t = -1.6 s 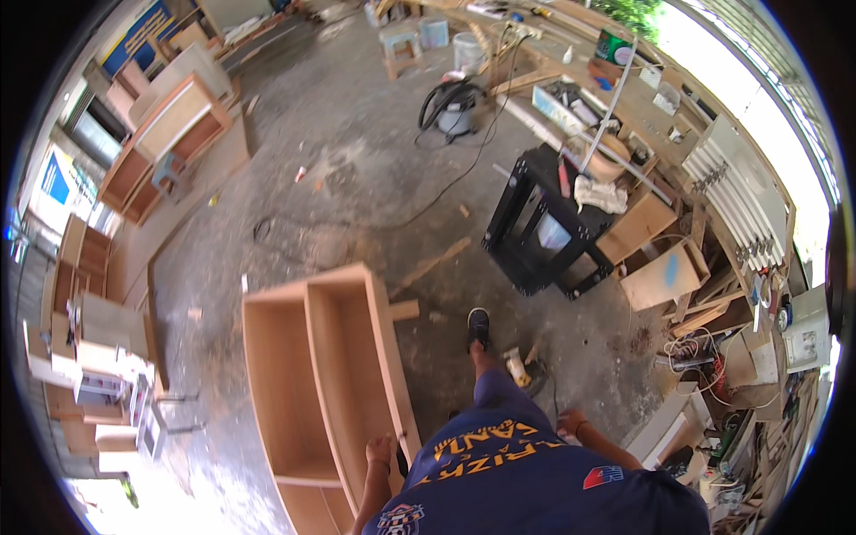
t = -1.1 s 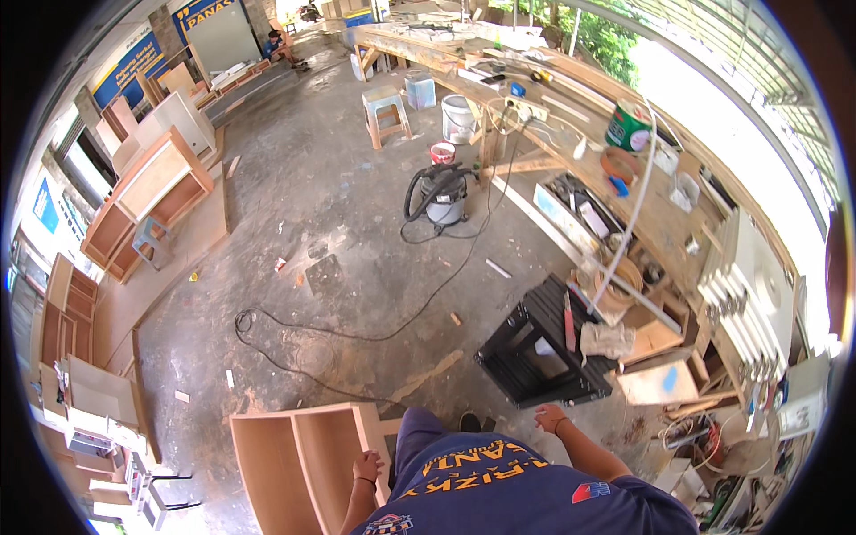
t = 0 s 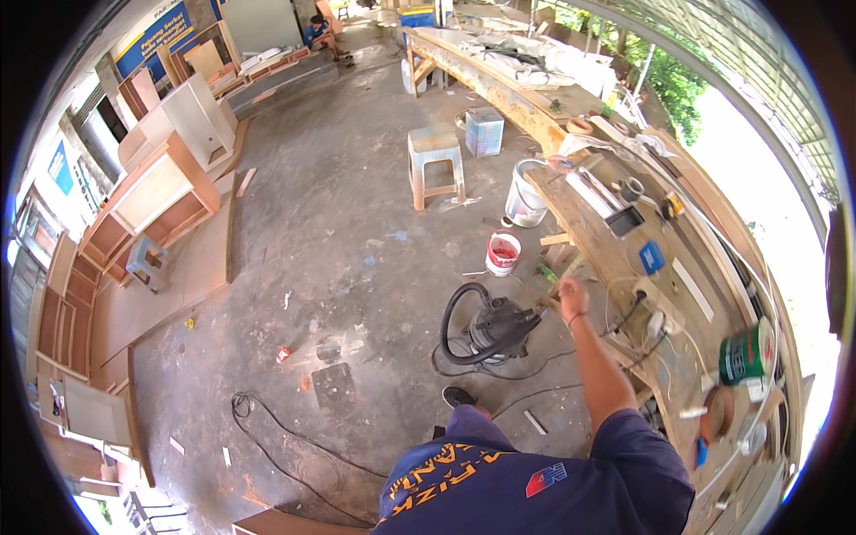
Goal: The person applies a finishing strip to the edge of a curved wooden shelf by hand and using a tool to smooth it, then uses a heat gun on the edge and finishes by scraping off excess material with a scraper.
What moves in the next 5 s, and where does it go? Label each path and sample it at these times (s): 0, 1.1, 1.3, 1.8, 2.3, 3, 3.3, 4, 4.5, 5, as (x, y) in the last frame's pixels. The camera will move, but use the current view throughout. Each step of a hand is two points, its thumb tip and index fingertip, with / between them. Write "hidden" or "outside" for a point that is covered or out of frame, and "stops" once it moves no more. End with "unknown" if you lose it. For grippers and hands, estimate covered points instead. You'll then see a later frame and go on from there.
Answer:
small metal scraper blade: hidden hidden hidden hidden hidden (327, 501) (318, 514) outside outside outside
right hand: (565, 286)/(567, 282) (465, 285)/(466, 277) (461, 289)/(461, 280) (455, 298)/(453, 290) (412, 343)/(408, 333) (334, 495)/(328, 496) (324, 508)/(319, 509) outside outside outside

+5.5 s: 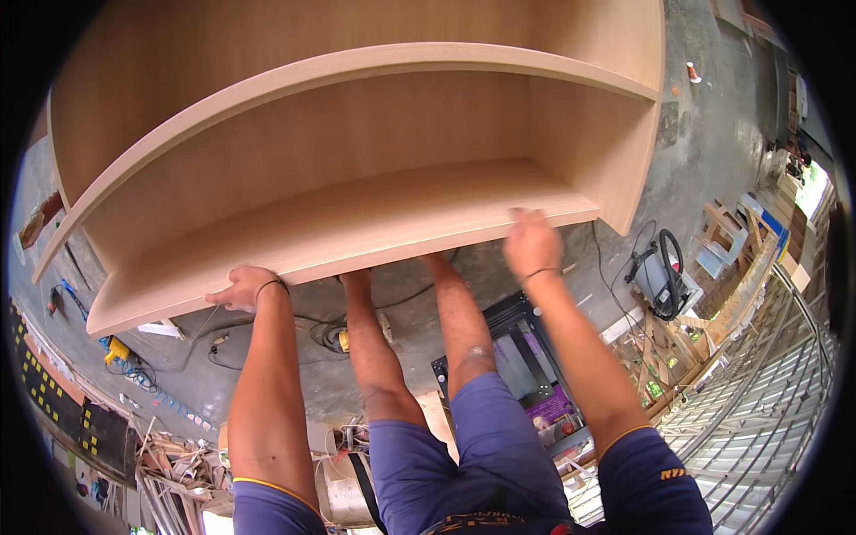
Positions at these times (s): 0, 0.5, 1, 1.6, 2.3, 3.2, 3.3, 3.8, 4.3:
small metal scraper blade: (516, 214) (591, 193) (585, 198) (590, 202) (552, 208) (501, 218) (565, 202) (579, 200) (536, 207)
right hand: (514, 228)/(513, 212) (600, 207)/(594, 196) (592, 209)/(591, 207) (593, 217)/(588, 203) (564, 219)/(555, 210) (535, 224)/(523, 210) (563, 214)/(553, 201) (577, 222)/(572, 205) (536, 215)/(530, 203)

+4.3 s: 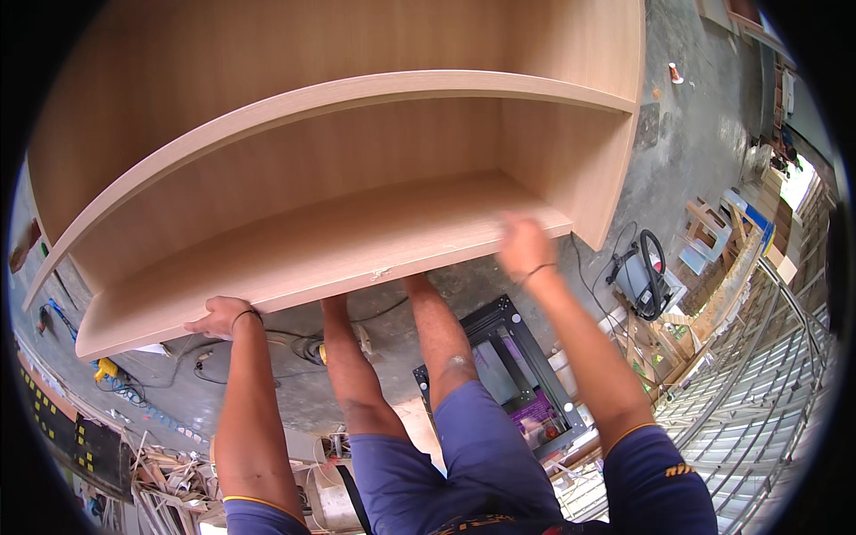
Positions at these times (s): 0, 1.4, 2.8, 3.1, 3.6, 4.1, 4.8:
small metal scraper blade: (506, 225) (468, 238) (550, 216) (494, 229) (543, 218) (492, 232) (556, 223)
right hand: (504, 234)/(499, 221) (483, 244)/(476, 235) (554, 229)/(546, 215) (511, 243)/(500, 229) (544, 235)/(535, 220) (495, 249)/(484, 230) (549, 237)/(547, 225)

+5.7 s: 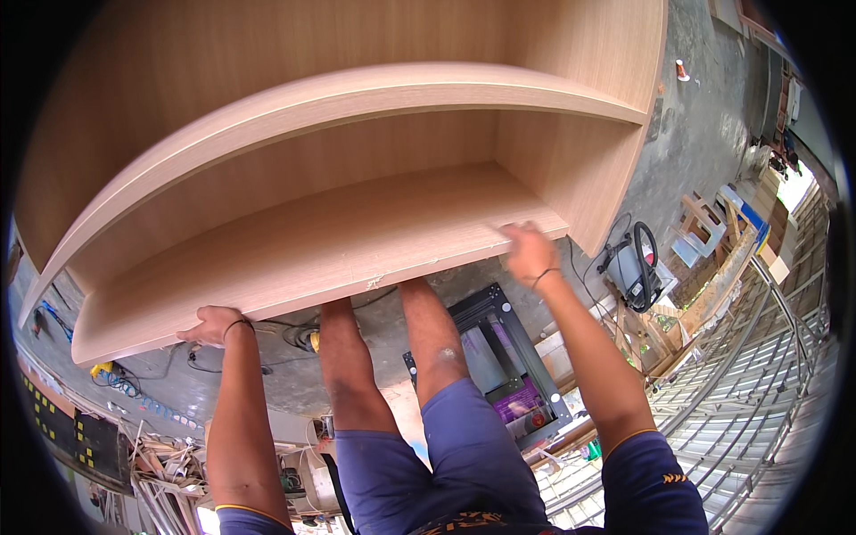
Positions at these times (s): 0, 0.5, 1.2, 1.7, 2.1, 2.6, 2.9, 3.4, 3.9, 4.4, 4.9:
small metal scraper blade: (498, 230) (536, 223) (439, 252) (533, 302) (571, 240) (552, 215) (533, 223) (470, 239) (401, 249) (423, 244) (499, 295)
left hand: (201, 316)/(182, 334) (201, 317)/(182, 335) (196, 314)/(177, 337) (515, 257)/(520, 231) (530, 247)/(544, 233) (455, 260)/(461, 254) (440, 262)/(444, 257) (386, 274)/(389, 269) (318, 292)/(319, 286) (229, 299)/(230, 301) (390, 278)/(390, 253)
right hand: (522, 243)/(511, 225) (537, 236)/(528, 220) (458, 269)/(448, 249) (528, 315)/(529, 309) (580, 263)/(579, 256) (564, 226)/(563, 224) (540, 238)/(538, 230) (480, 256)/(475, 241) (416, 269)/(408, 246) (430, 269)/(423, 242) (486, 315)/(508, 283)

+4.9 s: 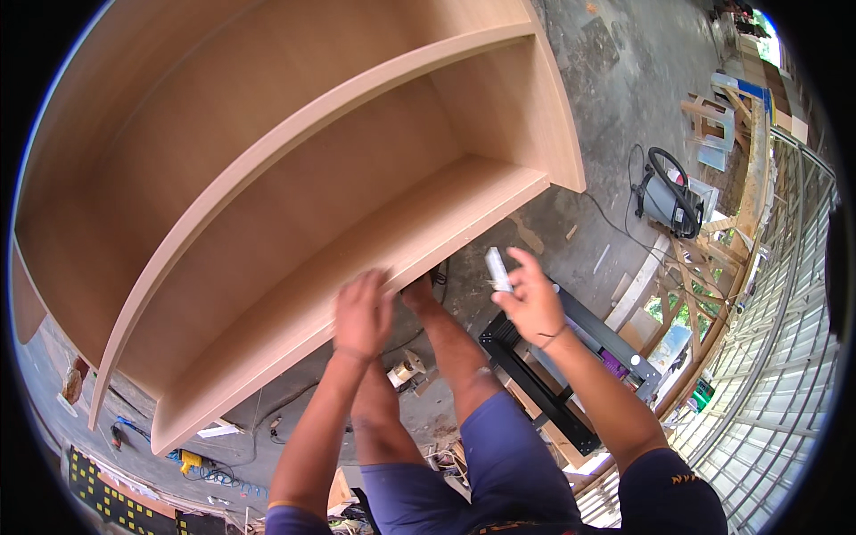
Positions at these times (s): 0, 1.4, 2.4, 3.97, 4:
small metal scraper blade: (498, 270) (532, 162) (544, 169) (522, 170) (509, 178)
left hand: (384, 297)/(375, 274) (246, 367)/(238, 361) (255, 362)/(242, 353) stops
right hand: (493, 295)/(501, 255) (553, 184)/(551, 173) (561, 196)/(558, 189) (539, 184)/(538, 182) (531, 189)/(528, 185)

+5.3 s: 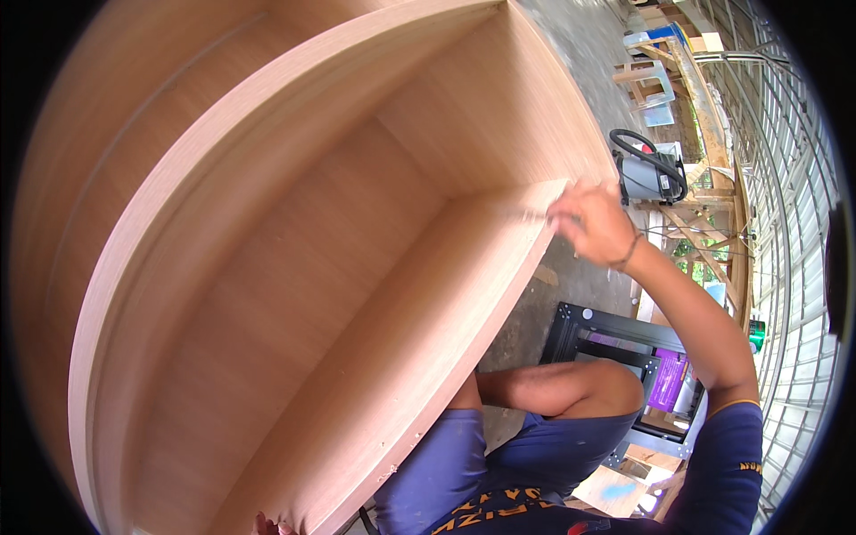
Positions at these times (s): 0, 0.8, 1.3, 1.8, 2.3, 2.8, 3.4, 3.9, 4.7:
small metal scraper blade: (530, 215) (546, 186) (537, 180) (547, 176) (542, 179) (536, 197) (544, 182) (543, 196) (538, 196)
right hand: (569, 212)/(564, 210) (575, 179)/(577, 182) (578, 180)/(574, 179) (581, 174)/(578, 173) (577, 167)/(573, 166) (566, 193)/(555, 192) (580, 184)/(572, 182) (568, 184)/(563, 185) (572, 197)/(565, 195)

